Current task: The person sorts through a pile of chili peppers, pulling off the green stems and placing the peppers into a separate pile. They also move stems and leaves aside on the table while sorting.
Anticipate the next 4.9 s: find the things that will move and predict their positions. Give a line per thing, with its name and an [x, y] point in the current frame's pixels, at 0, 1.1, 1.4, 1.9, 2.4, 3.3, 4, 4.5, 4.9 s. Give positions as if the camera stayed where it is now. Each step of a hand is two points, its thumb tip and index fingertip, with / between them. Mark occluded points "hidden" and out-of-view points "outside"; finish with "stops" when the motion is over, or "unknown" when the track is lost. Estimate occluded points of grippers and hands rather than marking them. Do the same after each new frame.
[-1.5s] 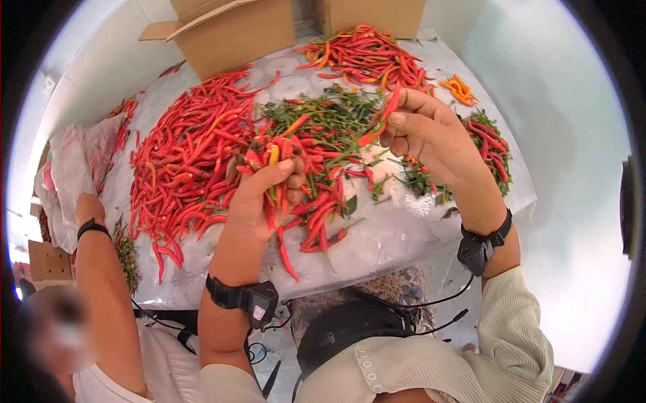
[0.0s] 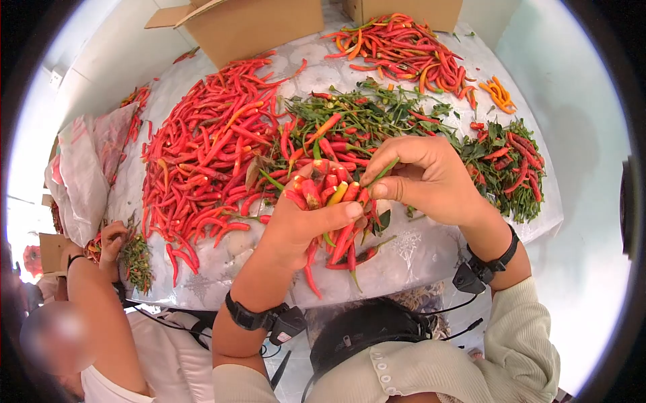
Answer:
bunch of chili peppers: [323, 193] [295, 180] [292, 178] [303, 180] [304, 177] [279, 169] [286, 170] [284, 170] [271, 165]
short red chili pepper: hidden hidden hidden hidden hidden hidden [411, 112] [419, 133] hidden
left hand: [359, 210]/[340, 168] [308, 189]/[308, 149] [298, 183]/[306, 153] [320, 194]/[322, 159] [321, 199]/[322, 156] [296, 186]/[297, 145] [303, 182]/[302, 145] [304, 182]/[302, 148] [277, 175]/[288, 144]
right hand: [376, 191]/[371, 181] [519, 149]/[513, 141] [447, 127]/[444, 117] [473, 134]/[466, 124] [438, 151]/[433, 141] [407, 146]/[398, 129] [423, 126]/[401, 97] [425, 114]/[406, 103] [508, 134]/[505, 121]

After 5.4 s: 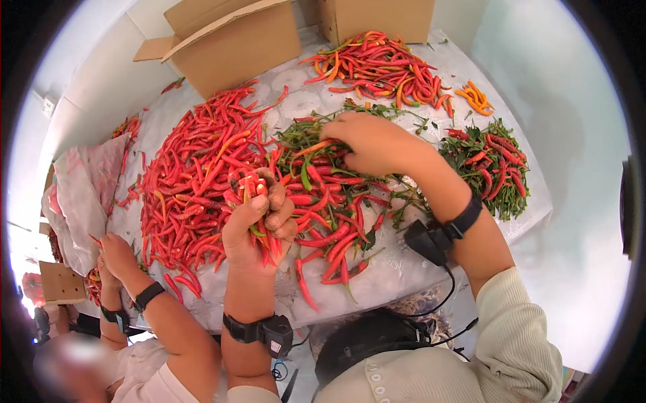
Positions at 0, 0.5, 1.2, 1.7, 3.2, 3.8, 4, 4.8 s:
bunch of chili peppers: [249, 191] [251, 196] [247, 191] [266, 193] [309, 206] [296, 204] [299, 207] [309, 213]
orange-red chili pepper: [316, 147] [409, 163] [409, 163] [409, 163] [362, 207] [339, 199] [332, 221] [338, 222]
clump of green stems and leaves: [338, 146] [396, 172] [388, 174] [397, 172] [398, 184] stops
left hand: [255, 199]/[264, 169] [261, 203]/[268, 171] [253, 201]/[263, 170] [277, 202]/[285, 172] [339, 215]/[319, 186] [321, 213]/[315, 197] [329, 212]/[318, 192] [338, 230]/[321, 194]
right hand: [355, 157]/[330, 139] [422, 140]/[417, 134] [367, 140]/[350, 135] [406, 133]/[400, 124] [355, 220]/[351, 204] [363, 183]/[358, 174] [358, 197]/[356, 189] [350, 204]/[350, 205]

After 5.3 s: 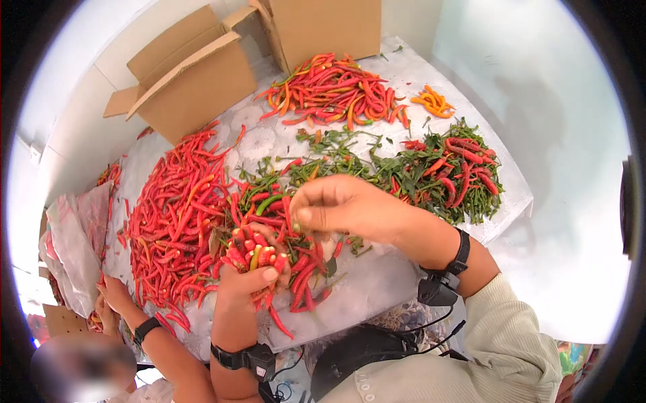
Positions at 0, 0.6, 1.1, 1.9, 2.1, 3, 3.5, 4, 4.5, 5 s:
bunch of chili peppers: [253, 255] [236, 251] [220, 241] [235, 243] [239, 243] [236, 244] [238, 242] [236, 238] [245, 246] [243, 247]
curved red-orange chili pepper: hidden hidden hidden [300, 189] [279, 199] hidden hidden hidden hidden hidden
yellow-green chili pepper: [310, 180] [310, 180] [310, 180] [310, 180] [310, 180] [310, 180] [306, 153] [277, 183] [276, 230] [264, 239]
left hand: [274, 274]/[267, 236] [249, 264]/[246, 222] [222, 249]/[230, 227] [244, 252]/[249, 223] [252, 249]/[256, 227] [255, 254]/[249, 224] [255, 251]/[249, 220] [241, 240]/[246, 220] [267, 259]/[265, 224] [263, 266]/[252, 223]
right hand: [296, 218]/[297, 224] [437, 161]/[439, 154] [316, 184]/[317, 167] [296, 183]/[287, 179] [290, 201]/[277, 189] [330, 164]/[327, 153] [324, 154]/[323, 146] [295, 186]/[282, 178] [275, 240]/[264, 211] [307, 191]/[304, 164]

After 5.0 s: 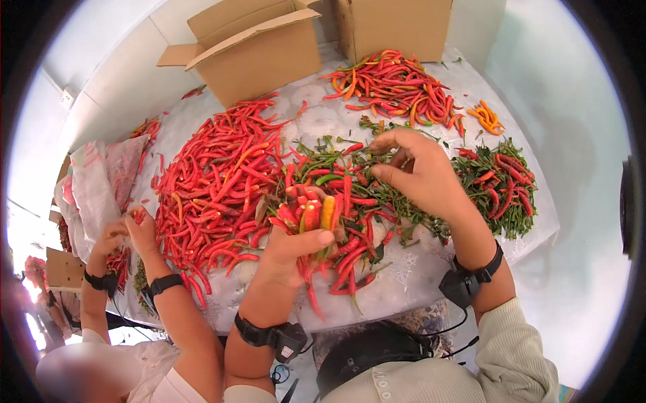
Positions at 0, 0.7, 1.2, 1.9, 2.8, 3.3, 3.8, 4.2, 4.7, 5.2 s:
bunch of chili peppers: [307, 216] [284, 208] [287, 207] [313, 215] [320, 230] [319, 230] [310, 218] [310, 209] [318, 211] [322, 216]
yellow-green chili pepper: [327, 213] [285, 206] [291, 200] [332, 210] [340, 229] [337, 228] [328, 213] [310, 198] [310, 192] [324, 195]
small red chili pepper: hidden hidden [364, 187] [348, 222] [351, 241] [349, 240] hidden hidden hidden hidden
clump of green stems and leaves: [399, 196] [415, 184] [406, 161] stops
left hand: [328, 237]/[319, 193] [295, 229]/[295, 184] [294, 219]/[297, 186] [333, 228]/[329, 198] [343, 260]/[336, 208] [339, 257]/[335, 207] [330, 238]/[324, 196] [311, 208]/[319, 192] [292, 196]/[315, 184] [285, 197]/[319, 182]
right hand: [379, 173]/[380, 147] [426, 159]/[424, 152] [380, 191]/[377, 179] [364, 217]/[360, 204] [361, 227]/[362, 228] [359, 215]/[358, 228] [446, 206]/[444, 194] [336, 195]/[347, 202] [333, 180]/[335, 206] [333, 186]/[328, 193]

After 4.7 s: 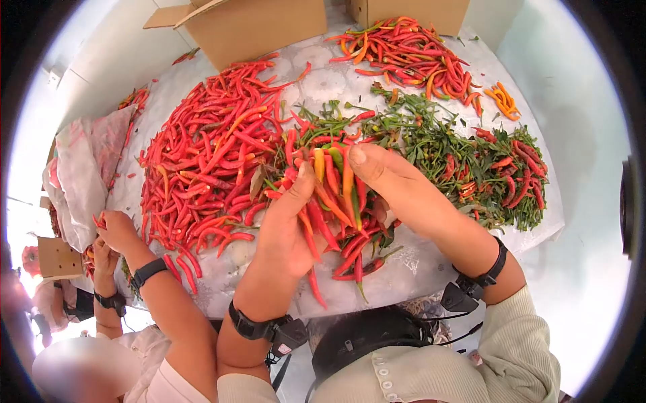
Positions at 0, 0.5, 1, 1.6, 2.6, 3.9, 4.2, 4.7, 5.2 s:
bunch of chili peppers: [327, 188] [331, 194] [334, 193] [332, 194] [366, 54] [420, 30] hidden hidden hidden
yellow-green chili pepper: [319, 164] [336, 170] [342, 159] [335, 168] hidden hidden hidden hidden hidden
clump of green stems and leaves: [419, 136] [419, 136] [419, 136] [419, 136] [432, 166] [473, 184] [459, 181] [456, 189] [464, 202]
left hand: [296, 169]/[324, 155] [288, 170]/[329, 153] [279, 164]/[335, 149] [293, 171]/[326, 152] [396, 79]/[378, 43] [418, 44]/[414, 8] [406, 35]/[391, 20] [351, 113]/[336, 84] [305, 177]/[298, 164]
right hand: [350, 151]/[347, 182] [347, 158]/[338, 166] [349, 164]/[340, 157] [361, 188]/[360, 128] [440, 148]/[438, 136] [463, 136]/[453, 113] [442, 134]/[436, 121] [402, 140]/[393, 122] [456, 181]/[452, 168]

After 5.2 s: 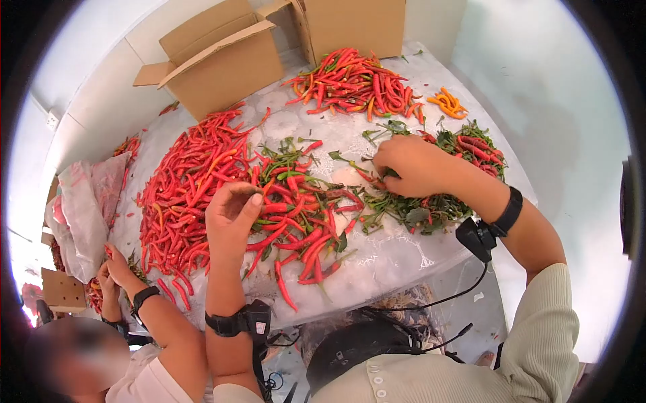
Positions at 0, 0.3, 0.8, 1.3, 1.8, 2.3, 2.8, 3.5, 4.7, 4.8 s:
red chili pepper with a dark spot: [338, 193] [338, 193] [338, 193] [321, 172] [304, 151] [288, 192] [285, 209] [283, 227] [246, 200] [247, 201]
clump of green stems and leaves: [409, 201] [431, 205] [417, 169] stops
left hand: [259, 197]/[254, 189] [259, 203]/[255, 197] [260, 202]/[257, 199] [246, 198]/[238, 184] [264, 201]/[260, 187] [262, 202]/[264, 194] [267, 208]/[273, 200] [276, 212]/[284, 206] [233, 193]/[246, 188] [233, 192]/[246, 188]
right hand: [395, 184]/[390, 173] [416, 199]/[415, 183] [376, 161]/[373, 148] [329, 184]/[327, 175] [321, 148]/[324, 138] [303, 177]/[297, 164] [292, 191]/[290, 185] [286, 196]/[289, 203] [303, 211]/[301, 198] [305, 203]/[302, 192]

